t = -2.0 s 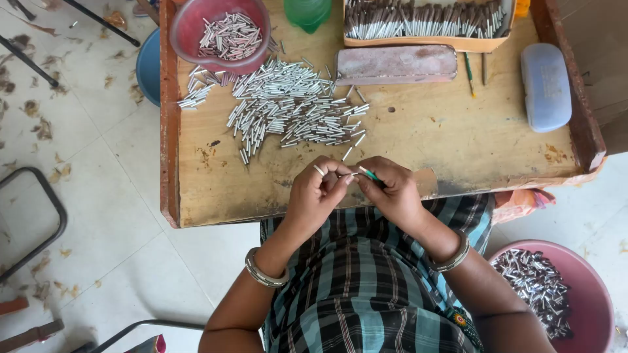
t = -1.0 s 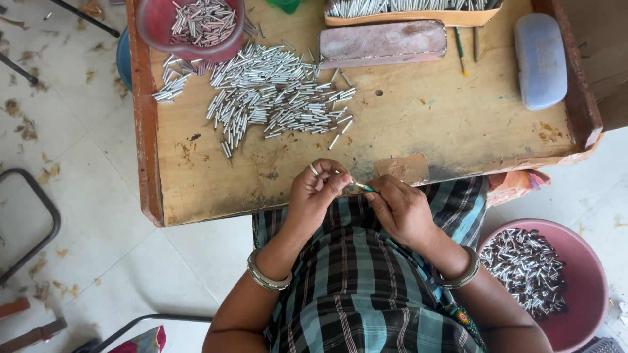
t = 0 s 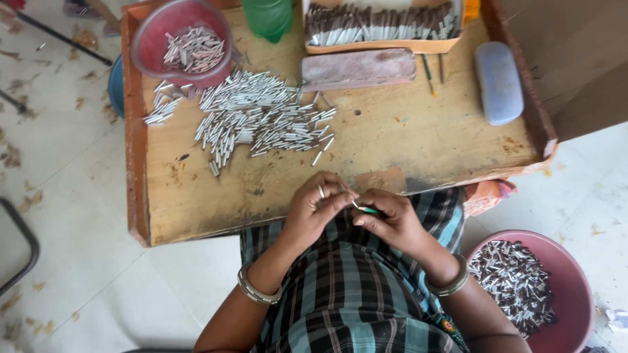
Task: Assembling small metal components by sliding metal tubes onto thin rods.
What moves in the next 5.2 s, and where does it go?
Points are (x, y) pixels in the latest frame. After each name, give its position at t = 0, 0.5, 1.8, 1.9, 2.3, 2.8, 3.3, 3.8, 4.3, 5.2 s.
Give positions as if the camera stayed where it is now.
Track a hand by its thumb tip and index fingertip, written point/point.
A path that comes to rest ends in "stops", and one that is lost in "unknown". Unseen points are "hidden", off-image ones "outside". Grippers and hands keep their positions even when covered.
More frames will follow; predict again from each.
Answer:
green-handled tool: (367, 209) (330, 253) (364, 180) (359, 182) (360, 198) (352, 196) (351, 196) (368, 199) (376, 190) (360, 198)
metal tube with brown bristles: (351, 197) (405, 134) stops
metal tube with brown bristles: hidden hidden (328, 169) (339, 181) (339, 191) (329, 185) (329, 186) (334, 193) (368, 194) (401, 138)
left hand: (348, 199)/(353, 196) (377, 91)/(378, 81) (332, 171)/(323, 169) (336, 184)/(332, 177) (339, 196)/(334, 191) (328, 188)/(327, 184) (329, 189)/(329, 185) (344, 200)/(334, 199) (340, 180)/(334, 170) (342, 188)/(338, 184)
right hand: (355, 221)/(356, 206) (343, 244)/(313, 231) (357, 188)/(355, 168) (350, 189)/(347, 176) (352, 204)/(354, 195) (357, 203)/(357, 193) (357, 202)/(357, 193) (358, 216)/(359, 205) (372, 196)/(375, 190) (353, 201)/(352, 186)

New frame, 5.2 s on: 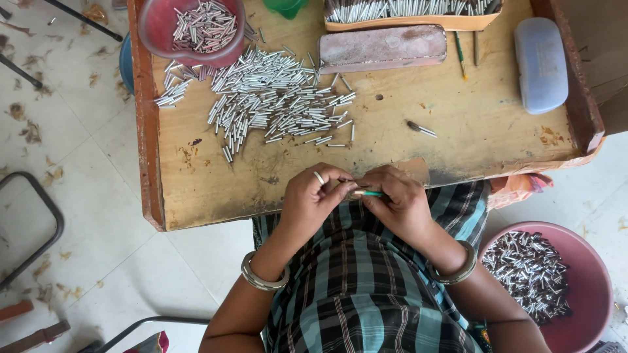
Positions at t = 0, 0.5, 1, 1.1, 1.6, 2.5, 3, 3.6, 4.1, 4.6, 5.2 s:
green-handled tool: (370, 193) (368, 187) (386, 209) (385, 219) (416, 151) (364, 188) (385, 200) (422, 154) (362, 187) (362, 189) (391, 216)
metal tube with brown bristles: (354, 183) (346, 177) (365, 193) (361, 201) (414, 138) stops
metal tube with brown bristles: hidden hidden hidden hidden (323, 151) (341, 176) (357, 191) (409, 145) (412, 139) stops
metal tube with brown bristles: hidden hidden hidden hidden hidden hidden hidden (317, 144) (340, 177) (339, 177) (365, 200)
left hand: (351, 183)/(348, 178) (347, 180)/(347, 176) (365, 201)/(361, 196) (359, 199)/(363, 197) (330, 158)/(323, 155) (344, 178)/(343, 175) (361, 196)/(347, 194) (320, 147)/(314, 144) (339, 182)/(338, 176) (342, 179)/(340, 176) (359, 196)/(365, 198)
right hand: (362, 197)/(362, 181) (373, 196)/(375, 184) (369, 215)/(375, 212) (368, 225)/(374, 219) (416, 156)/(423, 148) (369, 197)/(371, 186) (370, 210)/(375, 203) (418, 159)/(425, 155) (351, 189)/(350, 178) (366, 196)/(369, 185) (373, 221)/(376, 217)

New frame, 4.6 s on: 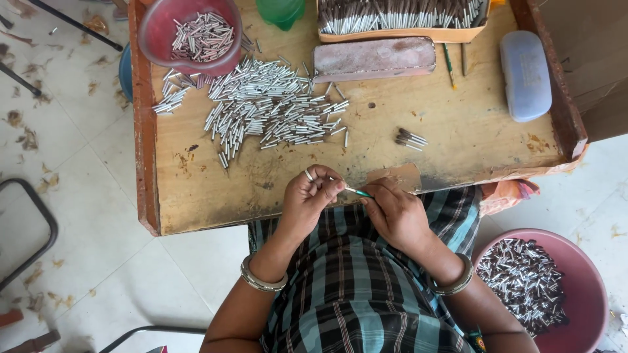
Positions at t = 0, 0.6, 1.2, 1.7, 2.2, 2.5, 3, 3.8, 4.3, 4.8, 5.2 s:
green-handled tool: (360, 193) (388, 220) (389, 170) (361, 188) (362, 194) (379, 204) (395, 183) (365, 197) (364, 198) (386, 220) (395, 171)
metal tube with brown bristles: (337, 181) (363, 204) (410, 151) (410, 151) (410, 151) (410, 151) (410, 151) hidden hidden hidden hidden
metal tube with brown bristles: hidden hidden (321, 156) (330, 175) (340, 183) (355, 195) (382, 175) (406, 151) (406, 151) (406, 151) hidden
metal tube with brown bristles: hidden hidden hidden hidden hidden hidden hidden (335, 180) (343, 188) (365, 204) (387, 164)
left hand: (340, 184)/(338, 181) (357, 200)/(363, 202) (326, 161)/(317, 159) (335, 177)/(326, 175) (351, 189)/(348, 185) (357, 199)/(343, 197) (331, 167)/(328, 158) (341, 184)/(335, 180) (351, 191)/(348, 186) (360, 198)/(362, 201) (324, 154)/(312, 140)
right hand: (364, 200)/(367, 190) (370, 225)/(374, 221) (387, 175)/(388, 165) (361, 199)/(365, 185) (366, 201)/(367, 192) (366, 216)/(371, 206) (396, 190)/(399, 182) (367, 205)/(369, 193) (368, 206)/(369, 198) (369, 225)/(377, 219) (394, 177)/(400, 173)

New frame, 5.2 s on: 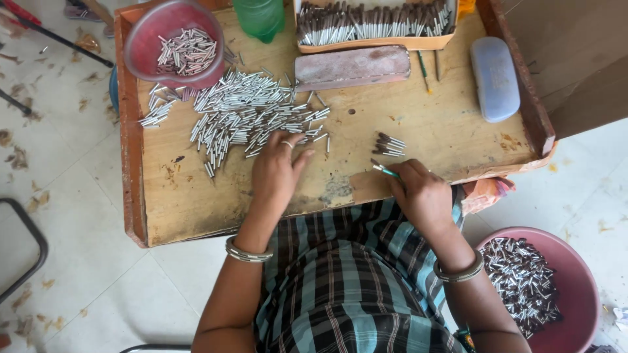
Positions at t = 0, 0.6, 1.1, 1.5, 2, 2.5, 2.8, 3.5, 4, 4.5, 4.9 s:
green-handled tool: (388, 172) (343, 181) (353, 187) (369, 195) (369, 187) (393, 145) (371, 197) (361, 196) (380, 209) (403, 152) (355, 188)
metal tube with brown bristles: (378, 164) (394, 154) (394, 154) (394, 154) (394, 154) hidden hidden hidden hidden hidden hidden
metal tube with brown bristles: hidden (326, 178) (330, 176) (338, 186) (354, 183) hidden hidden hidden hidden hidden hidden
metal tube with brown bristles: hidden hidden hidden hidden hidden (315, 175) (346, 185) (341, 188) (360, 199) hidden hidden
metal tube with brown bristles: hidden hidden hidden hidden hidden hidden hidden hidden hidden (331, 140) (337, 177)
left hand: (318, 156)/(306, 143) (329, 180)/(328, 175) (333, 179)/(333, 175) (344, 189)/(334, 189) (350, 196)/(350, 184) (323, 176)/(319, 174) (344, 187)/(341, 180) (344, 189)/(342, 184) (358, 201)/(358, 194) (337, 146)/(324, 138) (342, 181)/(339, 174)
right hand: (387, 178)/(392, 174) (338, 191)/(341, 181) (358, 195)/(360, 187) (362, 208)/(369, 199) (368, 199)/(369, 191) (389, 156)/(401, 139) (356, 195)/(354, 188) (366, 203)/(370, 195) (364, 214)/(368, 211) (401, 158)/(409, 156) (353, 189)/(350, 178)

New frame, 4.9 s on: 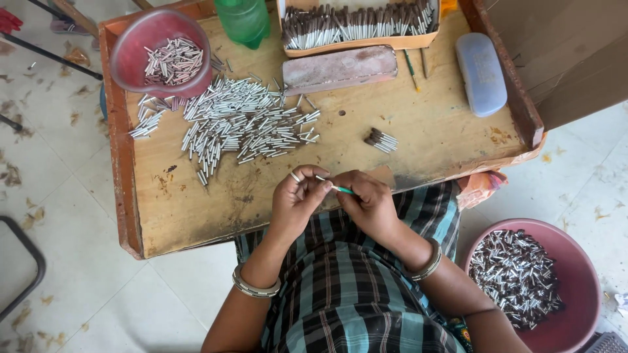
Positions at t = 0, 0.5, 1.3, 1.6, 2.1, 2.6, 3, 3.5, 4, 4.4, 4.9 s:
green-handled tool: (341, 189) (347, 192) (357, 214) (375, 176) (337, 188) (344, 194) (347, 200) (361, 208) (367, 169) (333, 179) (344, 196)
metal tube with brown bristles: (323, 179) (323, 183) (335, 191) (361, 169) hidden hidden hidden hidden hidden hidden hidden
metal tube with brown bristles: hidden hidden hidden hidden (318, 179) (319, 183) (322, 190) (348, 198) hidden hidden hidden
metal tube with brown bristles: hidden hidden hidden hidden hidden hidden hidden hidden (274, 164) (308, 168) (314, 181)
left hand: (328, 183)/(325, 176) (324, 183)/(323, 181) (333, 190)/(335, 192) (300, 163)/(298, 159) (322, 184)/(318, 180) (319, 184)/(320, 180) (330, 195)/(323, 190) (349, 205)/(349, 201) (274, 163)/(267, 163) (316, 171)/(312, 168) (322, 186)/(318, 184)
right hand: (340, 191)/(336, 180) (354, 200)/(356, 191) (348, 223)/(350, 220) (371, 185)/(379, 183) (332, 194)/(333, 186) (351, 204)/(352, 194) (353, 209)/(353, 199) (348, 216)/(352, 207) (371, 175)/(371, 163) (334, 187)/(333, 173) (351, 204)/(353, 193)

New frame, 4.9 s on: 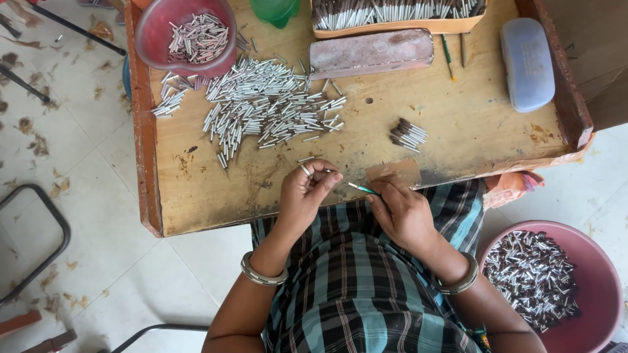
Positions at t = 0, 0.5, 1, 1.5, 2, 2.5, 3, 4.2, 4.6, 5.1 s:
green-handled tool: (362, 188) (362, 194) (377, 216) (393, 157) (362, 188) (360, 192) (375, 201) (362, 193) (363, 192) (384, 198)
metal tube with brown bristles: (332, 172) (339, 184) (354, 189) hidden hidden hidden hidden hidden hidden hidden
metal tube with brown bristles: hidden hidden hidden (308, 164) (334, 176) (336, 181) (340, 189) hidden hidden hidden
metal tube with brown bristles: (305, 159) (305, 159) (305, 159) (305, 159) (305, 159) (305, 159) (305, 159) (353, 185) (340, 181) (361, 194)
left hand: (340, 177)/(335, 175) (350, 188)/(346, 182) (352, 189)/(358, 191) (312, 166)/(307, 165) (335, 178)/(331, 173) (339, 182)/(339, 180) (350, 195)/(342, 191) (347, 189)/(344, 182) (340, 181)/(341, 177) (363, 200)/(357, 195)
right hand: (369, 197)/(372, 186) (368, 205)/(371, 196) (368, 222)/(374, 215) (392, 164)/(399, 156) (365, 200)/(368, 187) (369, 202)/(373, 194) (372, 212)/(374, 203) (356, 201)/(359, 186) (370, 201)/(373, 190) (372, 219)/(376, 204)

